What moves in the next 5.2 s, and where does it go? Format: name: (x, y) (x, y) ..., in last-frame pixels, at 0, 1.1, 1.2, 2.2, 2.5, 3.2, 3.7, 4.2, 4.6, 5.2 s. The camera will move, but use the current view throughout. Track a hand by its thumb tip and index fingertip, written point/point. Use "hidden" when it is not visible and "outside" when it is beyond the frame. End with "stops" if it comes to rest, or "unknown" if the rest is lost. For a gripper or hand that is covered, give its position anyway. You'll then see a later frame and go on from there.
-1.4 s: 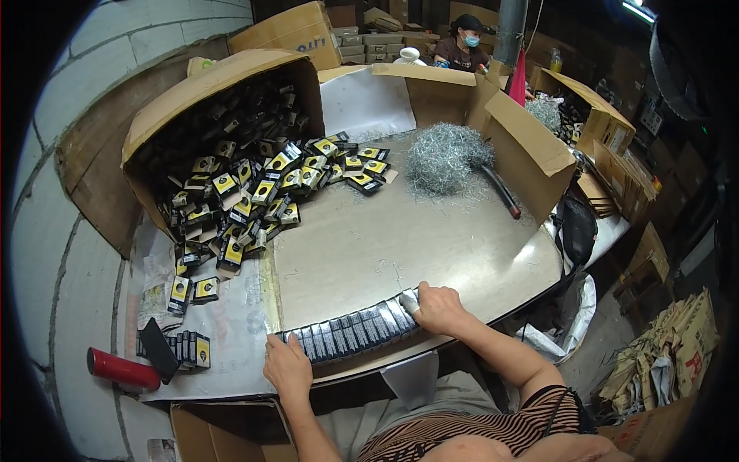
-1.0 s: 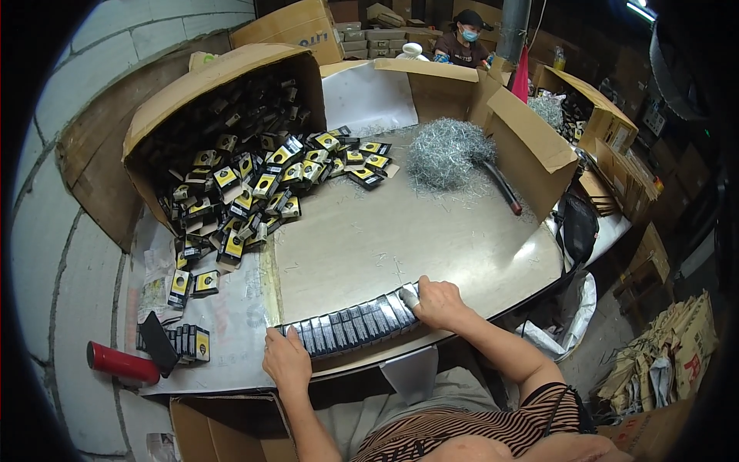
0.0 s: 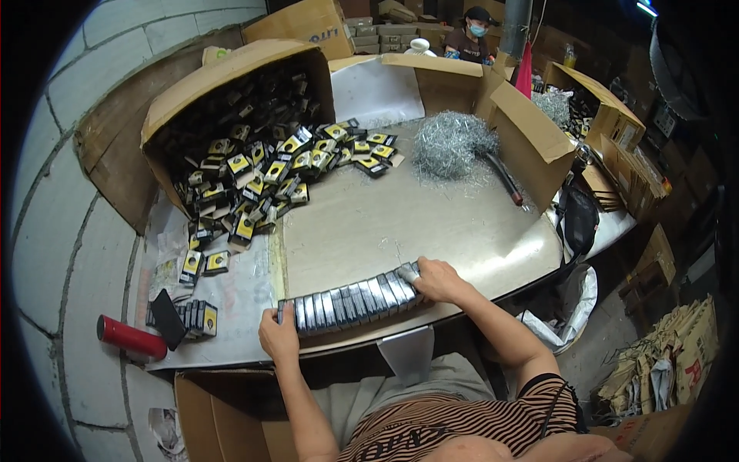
row of small black boxes: (350, 303) (351, 310) (352, 310) outside hidden (255, 455) (270, 431) (278, 427) (265, 432) (276, 434)
left hand: (287, 305)/(280, 316) (280, 308)/(277, 312) (280, 306)/(277, 312) (135, 461)/(116, 449) outside (256, 434)/(263, 434) (299, 422)/(302, 429) (326, 417)/(325, 417) (277, 427)/(279, 429) (281, 446)/(282, 445)
right hand: (403, 271)/(424, 274) (400, 268)/(422, 268) (401, 268)/(422, 269) (216, 362)/(232, 372) (228, 443)/(235, 451) (311, 434)/(317, 438) (319, 419)/(321, 417) (266, 407)/(264, 404) (283, 417)/(277, 415) (306, 437)/(301, 431)

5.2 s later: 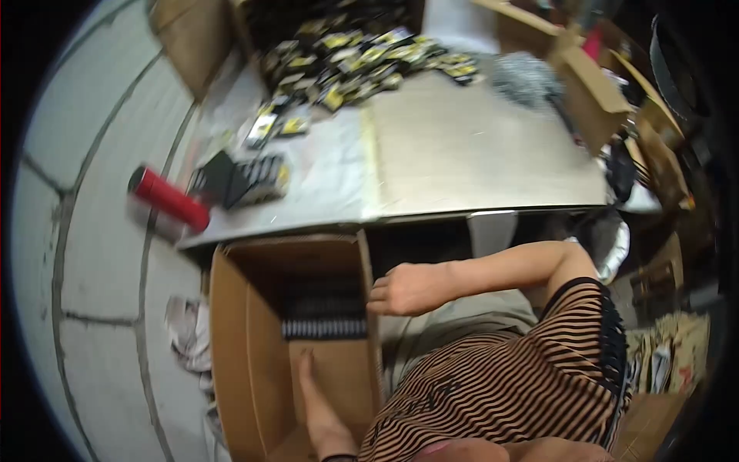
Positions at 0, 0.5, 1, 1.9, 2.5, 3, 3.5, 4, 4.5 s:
tangled clump of metal clips: (523, 79) (523, 79) (523, 79) (539, 93) (520, 122) stops
metal tool with red-tipped handle: (565, 119) (565, 119) (565, 119) (567, 193) (550, 213) stops
small black and yellow box: hidden (506, 69) (506, 69) (476, 75) (437, 105) stops
small black and yellow box: hidden (494, 73) (494, 73) (457, 97) (429, 117) (419, 127) hidden hidden hidden
left hand: (308, 347)/(308, 346) (292, 327)/(293, 323) (343, 261)/(343, 252) (482, 90)/(482, 82) (447, 163)/(446, 143) (438, 176)/(435, 153) unknown
right hand: (394, 309)/(389, 301) (539, 261)/(532, 249) (587, 156)/(585, 146) (586, 190)/(586, 167) (574, 217)/(574, 195) (566, 214)/(571, 194) stops

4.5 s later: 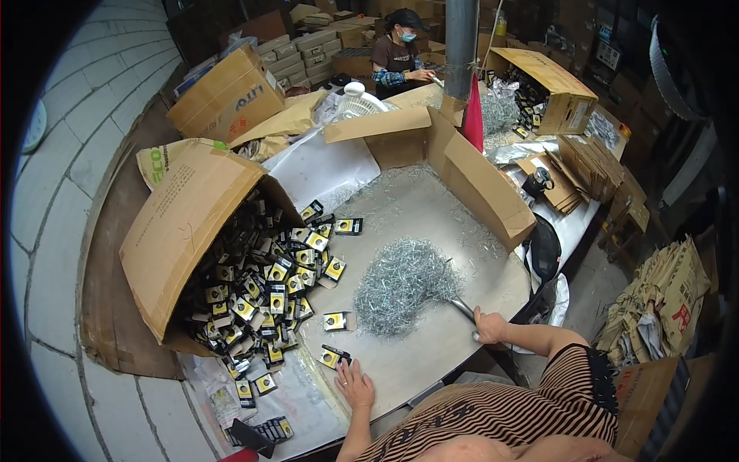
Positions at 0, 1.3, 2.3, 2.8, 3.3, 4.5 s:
right hand: (477, 336)/(479, 307) (475, 335)/(478, 308) (476, 335)/(478, 308) (475, 335)/(477, 309) (476, 335)/(476, 309) (473, 315)/(470, 300)

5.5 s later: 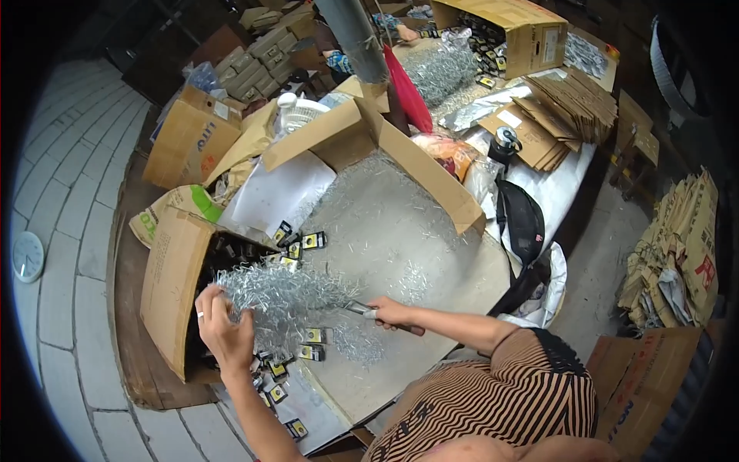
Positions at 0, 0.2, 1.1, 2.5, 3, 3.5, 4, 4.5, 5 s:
tangled clump of metal clips: (283, 303) (284, 304) (282, 284) (311, 227) (355, 193) (354, 201) stops
metal tool with red-tipped handle: (379, 315) (378, 321) (380, 325) (399, 288) (415, 238) (415, 229) (411, 236) stops
small black and yellow box: (313, 336) (313, 336) (313, 336) (313, 336) (316, 344) (316, 339) (327, 341) (314, 351) (394, 418)
left hand: (245, 311)/(231, 312) (256, 293)/(242, 292) (255, 252)/(241, 257) (265, 262)/(238, 243) (313, 353)/(306, 333) (316, 351)/(308, 346) (333, 353)/(318, 338) (321, 346)/(315, 345) (389, 416)/(391, 409)
right hand: (366, 316)/(360, 315) (367, 321)/(360, 320) (364, 320)/(357, 319) (378, 282)/(372, 283) (397, 234)/(396, 231) (426, 241)/(417, 224) (475, 262)/(477, 242) (441, 295)/(449, 272) (430, 294)/(436, 274)

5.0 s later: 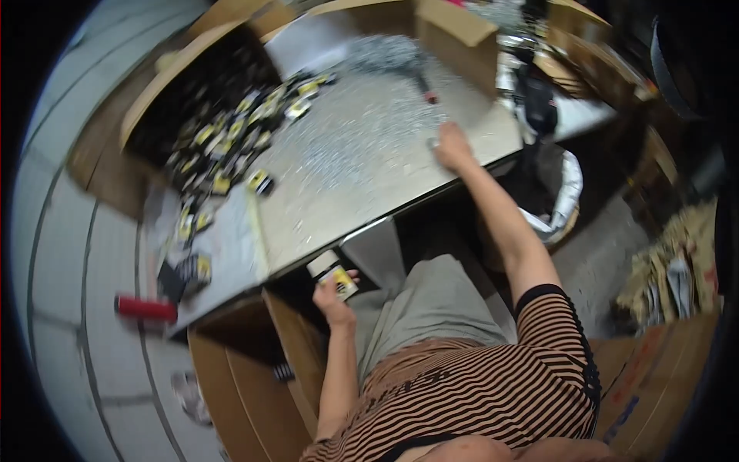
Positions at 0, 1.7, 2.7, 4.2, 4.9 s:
small black and yellow box: (337, 280) (405, 306) (386, 300) (365, 290) (350, 278)
left hand: (330, 275)/(337, 269) (405, 313)/(401, 294) (380, 295)/(384, 285) (369, 285)/(329, 261) (343, 258)/(336, 249)
right hand: (432, 142)/(443, 127) (415, 266)/(396, 261) (392, 282)/(382, 278) (362, 270)/(356, 269) (347, 253)/(337, 251)

